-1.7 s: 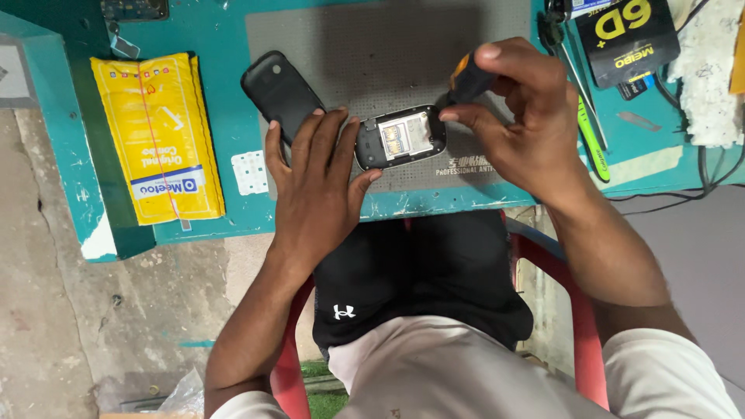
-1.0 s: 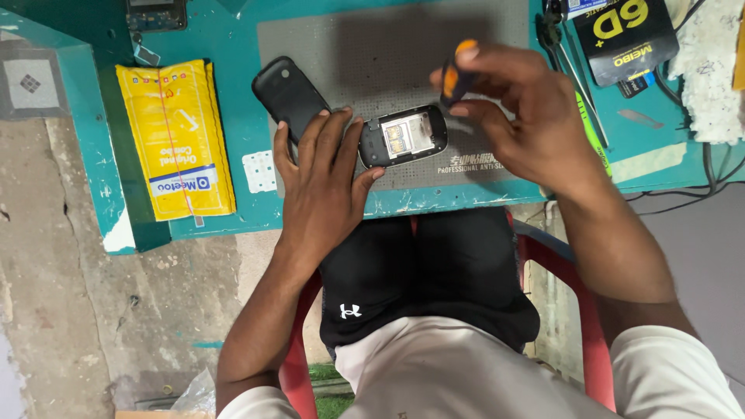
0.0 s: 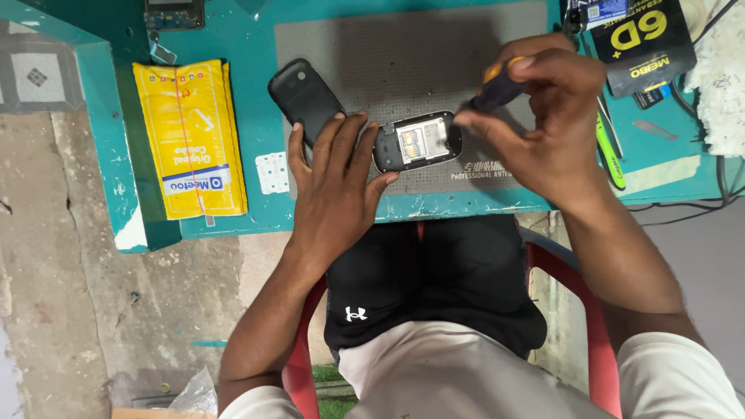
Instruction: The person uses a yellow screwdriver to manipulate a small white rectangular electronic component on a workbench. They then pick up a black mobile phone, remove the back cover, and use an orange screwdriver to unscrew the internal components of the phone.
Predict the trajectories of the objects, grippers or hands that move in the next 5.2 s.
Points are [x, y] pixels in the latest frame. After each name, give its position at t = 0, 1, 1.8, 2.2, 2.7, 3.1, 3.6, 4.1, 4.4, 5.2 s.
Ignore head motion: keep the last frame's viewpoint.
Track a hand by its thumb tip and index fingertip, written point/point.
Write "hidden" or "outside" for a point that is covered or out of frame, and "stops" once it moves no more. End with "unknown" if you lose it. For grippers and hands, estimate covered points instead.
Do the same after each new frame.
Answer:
black and orange screwdriver: [498, 88] [480, 91] [480, 85] [482, 88] [500, 81] [487, 75] [483, 83] [496, 74] [486, 81] [493, 78]
right hand: [462, 123]/[516, 66] [474, 122]/[496, 65] [473, 126]/[501, 63] [466, 131]/[515, 64] [472, 117]/[528, 54] [466, 118]/[505, 52] [468, 125]/[516, 62] [480, 105]/[521, 49] [462, 123]/[498, 54] [475, 115]/[506, 52]

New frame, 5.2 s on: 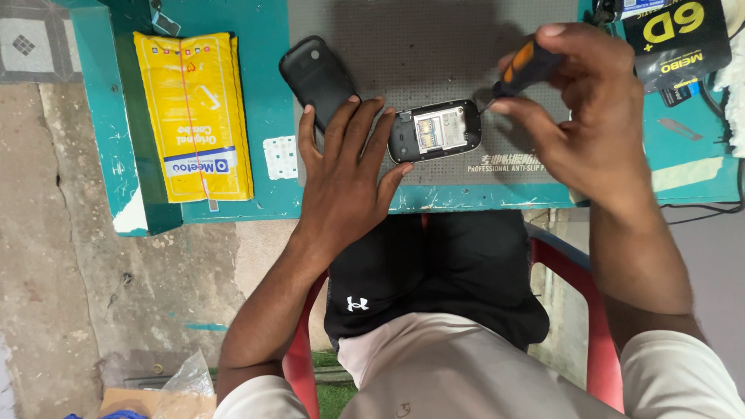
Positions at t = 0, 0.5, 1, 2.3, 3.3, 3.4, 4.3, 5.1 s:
black and orange screwdriver: [524, 68] [514, 70] [523, 66] [510, 66] [492, 71] [497, 58] [506, 72] [494, 76]
right hand: [500, 107]/[544, 39] [499, 115]/[540, 47] [485, 108]/[560, 47] [484, 95]/[540, 37] [490, 85]/[512, 39] [487, 88]/[512, 37] [487, 105]/[528, 50] [481, 115]/[517, 54]

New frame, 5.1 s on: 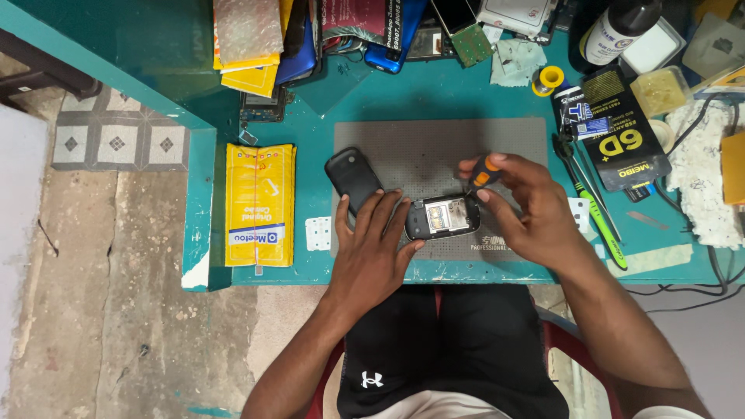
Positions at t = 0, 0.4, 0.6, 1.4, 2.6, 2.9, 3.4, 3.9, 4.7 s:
black and orange screwdriver: [483, 173] [489, 171] [491, 173] [501, 164] [493, 166] [487, 163] [497, 165] [501, 162] [497, 156]
right hand: [477, 200]/[496, 160] [481, 197]/[505, 158] [474, 194]/[506, 155] [479, 189]/[521, 148] [481, 191]/[509, 154] [475, 190]/[500, 147] [479, 189]/[517, 148] stops

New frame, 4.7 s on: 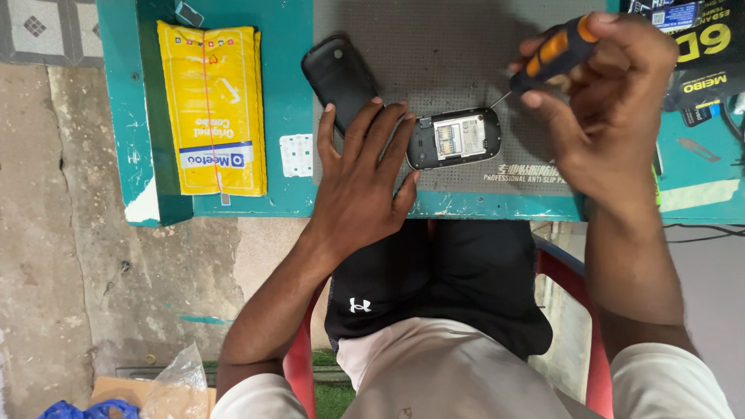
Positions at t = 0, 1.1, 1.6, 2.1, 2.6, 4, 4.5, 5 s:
black and orange screwdriver: [549, 58] [549, 67] [558, 68] [547, 60] [540, 72] [556, 73] [560, 75] [559, 86]
right hand: [509, 105]/[594, 41] [514, 107]/[595, 46] [513, 110]/[603, 42] [515, 100]/[586, 41] [500, 111]/[579, 49] [531, 99]/[595, 46] [535, 100]/[601, 47] [525, 116]/[602, 61]

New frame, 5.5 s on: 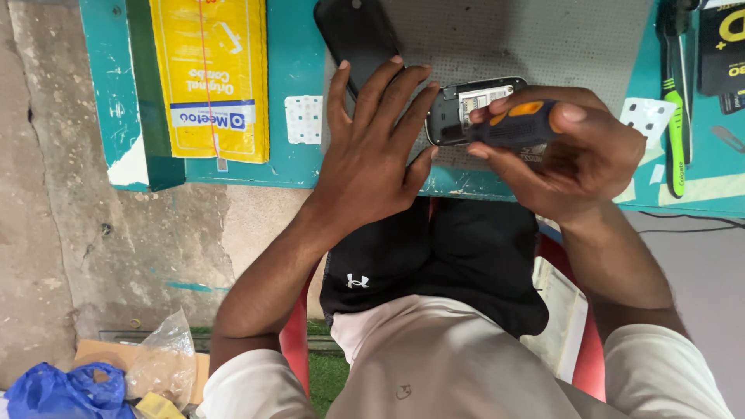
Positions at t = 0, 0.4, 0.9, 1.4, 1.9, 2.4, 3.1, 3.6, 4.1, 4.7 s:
black and orange screwdriver: [512, 126] [502, 125] [489, 122] [463, 115] [477, 115] [489, 113] [484, 108] [484, 112] [489, 117] [484, 109]
left hand: [433, 152]/[429, 92] [434, 150]/[428, 92] [434, 151]/[428, 91] [417, 139]/[427, 87] [416, 136]/[427, 87] [414, 139]/[428, 86] [413, 140]/[427, 87] [415, 140]/[428, 87] [415, 138]/[429, 86] [420, 135]/[428, 86]
right hand: [475, 150]/[550, 100] [469, 147]/[531, 98] [461, 145]/[514, 99] [422, 147]/[464, 90] [457, 130]/[500, 92] [463, 137]/[525, 92] [446, 138]/[509, 81] [451, 141]/[517, 94] [447, 148]/[517, 100] [450, 141]/[515, 95]

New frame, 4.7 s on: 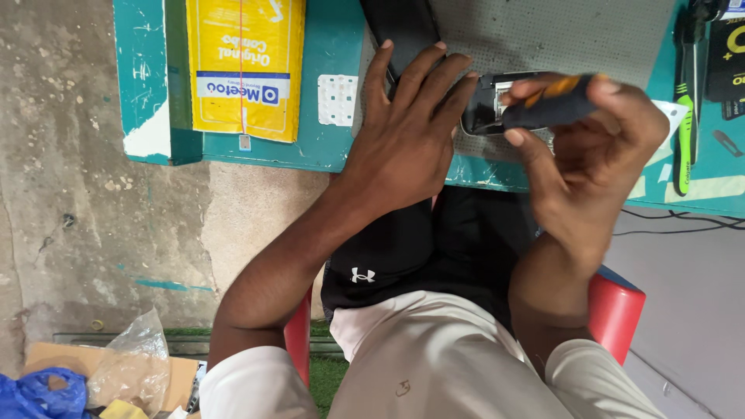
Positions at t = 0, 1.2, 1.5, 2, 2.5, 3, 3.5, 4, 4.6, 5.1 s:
black and orange screwdriver: [545, 105] [540, 106] [541, 107] [545, 92] [535, 109] [531, 107] [531, 114] [533, 109] [541, 109] [534, 102]
right hand: [495, 136]/[593, 92] [490, 133]/[587, 90] [493, 129]/[589, 87] [502, 126]/[595, 79] [494, 134]/[580, 98] [491, 136]/[571, 92] [482, 147]/[567, 100] [484, 134]/[578, 87] [489, 140]/[578, 84] [480, 138]/[587, 79]

